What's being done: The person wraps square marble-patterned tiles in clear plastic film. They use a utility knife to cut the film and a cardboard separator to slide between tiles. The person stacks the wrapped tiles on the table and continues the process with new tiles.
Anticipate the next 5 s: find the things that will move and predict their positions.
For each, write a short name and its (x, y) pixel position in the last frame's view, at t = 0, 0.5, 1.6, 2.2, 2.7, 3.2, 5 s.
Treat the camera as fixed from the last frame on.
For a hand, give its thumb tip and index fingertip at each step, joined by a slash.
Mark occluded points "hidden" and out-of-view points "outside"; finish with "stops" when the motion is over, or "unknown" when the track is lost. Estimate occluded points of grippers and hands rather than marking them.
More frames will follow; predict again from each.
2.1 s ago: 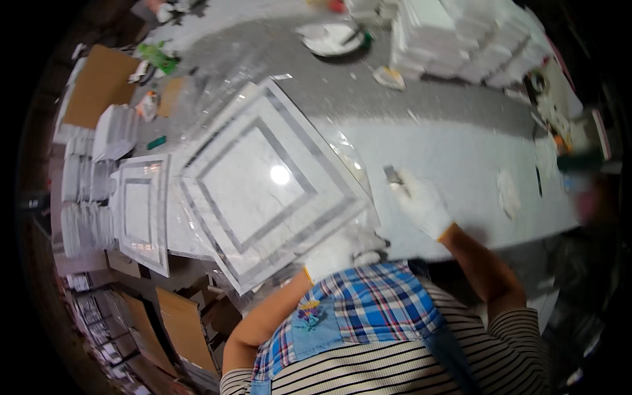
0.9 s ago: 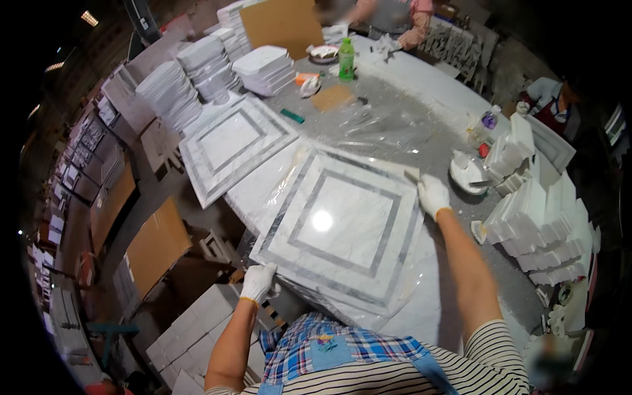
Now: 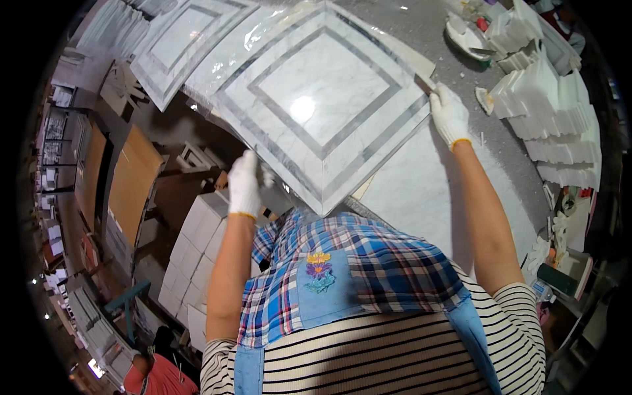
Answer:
flat dark rectangular scraper blade: (425, 85) (348, 143) (337, 159) (335, 171) (345, 165) (347, 164) (384, 139)
left hand: (251, 151)/(263, 161) (325, 219)/(323, 222) (327, 216)/(325, 221) (327, 214)/(325, 221) (318, 207)/(322, 212) (319, 207)/(322, 212) (333, 201)/(331, 211)
right hand: (434, 95)/(437, 91) (364, 156)/(364, 152) (353, 170)/(354, 166) (358, 177)/(352, 165) (367, 172)/(362, 158) (368, 169)/(365, 156) (398, 151)/(396, 143)

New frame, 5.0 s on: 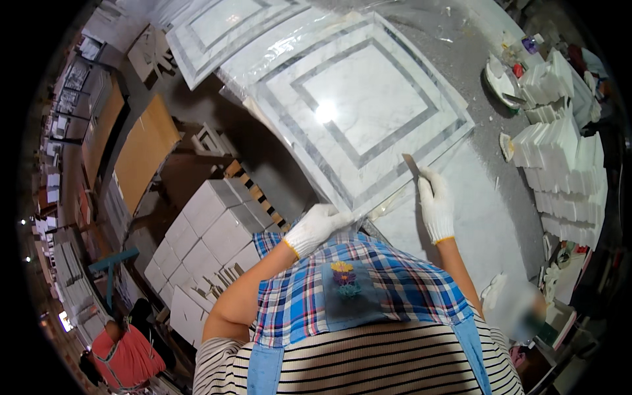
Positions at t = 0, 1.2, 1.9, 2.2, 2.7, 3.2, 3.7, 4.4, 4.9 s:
flat dark rectangular scraper blade: (412, 167) (431, 182) (431, 182) (431, 182) hidden hidden hidden hidden hidden
narrow pointed metal blade: (513, 99) hidden hidden hidden (261, 98) (256, 92) stops
left hand: (350, 217)/(344, 225) (318, 194)/(323, 199) (328, 191)/(333, 205) (332, 189)/(337, 201) (345, 188)/(345, 194) stops
right hand: (422, 181)/(421, 172) (496, 79)/(498, 65) (492, 60)/(498, 55) (391, 90)/(395, 78) (285, 98)/(295, 92) (279, 93)/(292, 85) (277, 93)/(290, 86) stops

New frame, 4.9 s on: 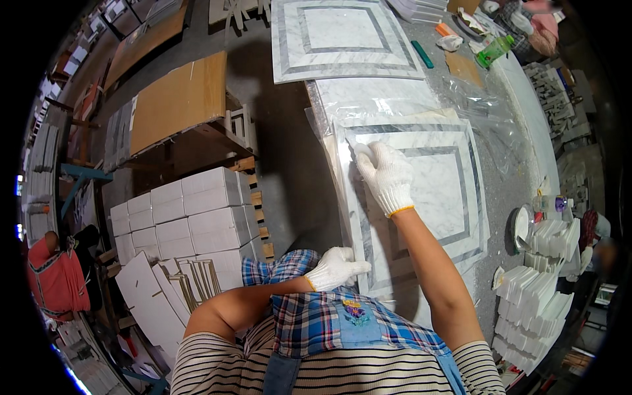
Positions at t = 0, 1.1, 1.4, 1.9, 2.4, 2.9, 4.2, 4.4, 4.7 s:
narrow pointed metal blade: (352, 146) (351, 146) (351, 146) (351, 146) (350, 147) (351, 147) (354, 159) stops
right hand: (361, 154)/(371, 153) (360, 155)/(371, 158) (360, 153)/(373, 159) (360, 153)/(373, 159) (361, 153)/(373, 158) (362, 150)/(374, 158) (364, 159)/(375, 168) stops

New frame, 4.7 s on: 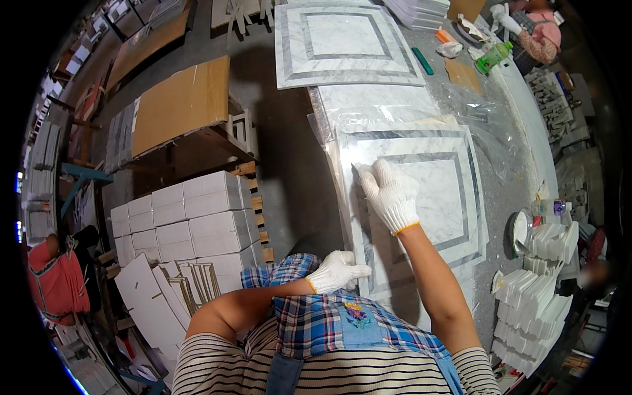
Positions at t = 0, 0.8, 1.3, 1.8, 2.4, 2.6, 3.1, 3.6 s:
narrow pointed metal blade: (357, 169) (357, 177) (359, 185) (360, 193) (361, 202) (362, 206) (363, 214) (364, 220)
left hand: (370, 269)/(361, 272) (371, 269)/(360, 273) (371, 269)/(360, 273) (371, 269)/(361, 273) (369, 270)/(364, 271) (369, 270)/(362, 271) (368, 273)/(361, 272) (361, 278)/(362, 273)
right hand: (365, 171)/(379, 178) (366, 183)/(381, 188) (368, 191)/(381, 193) (371, 199)/(382, 202) (371, 209)/(384, 212) (373, 214)/(384, 217) (373, 223)/(384, 225) (374, 230)/(386, 230)

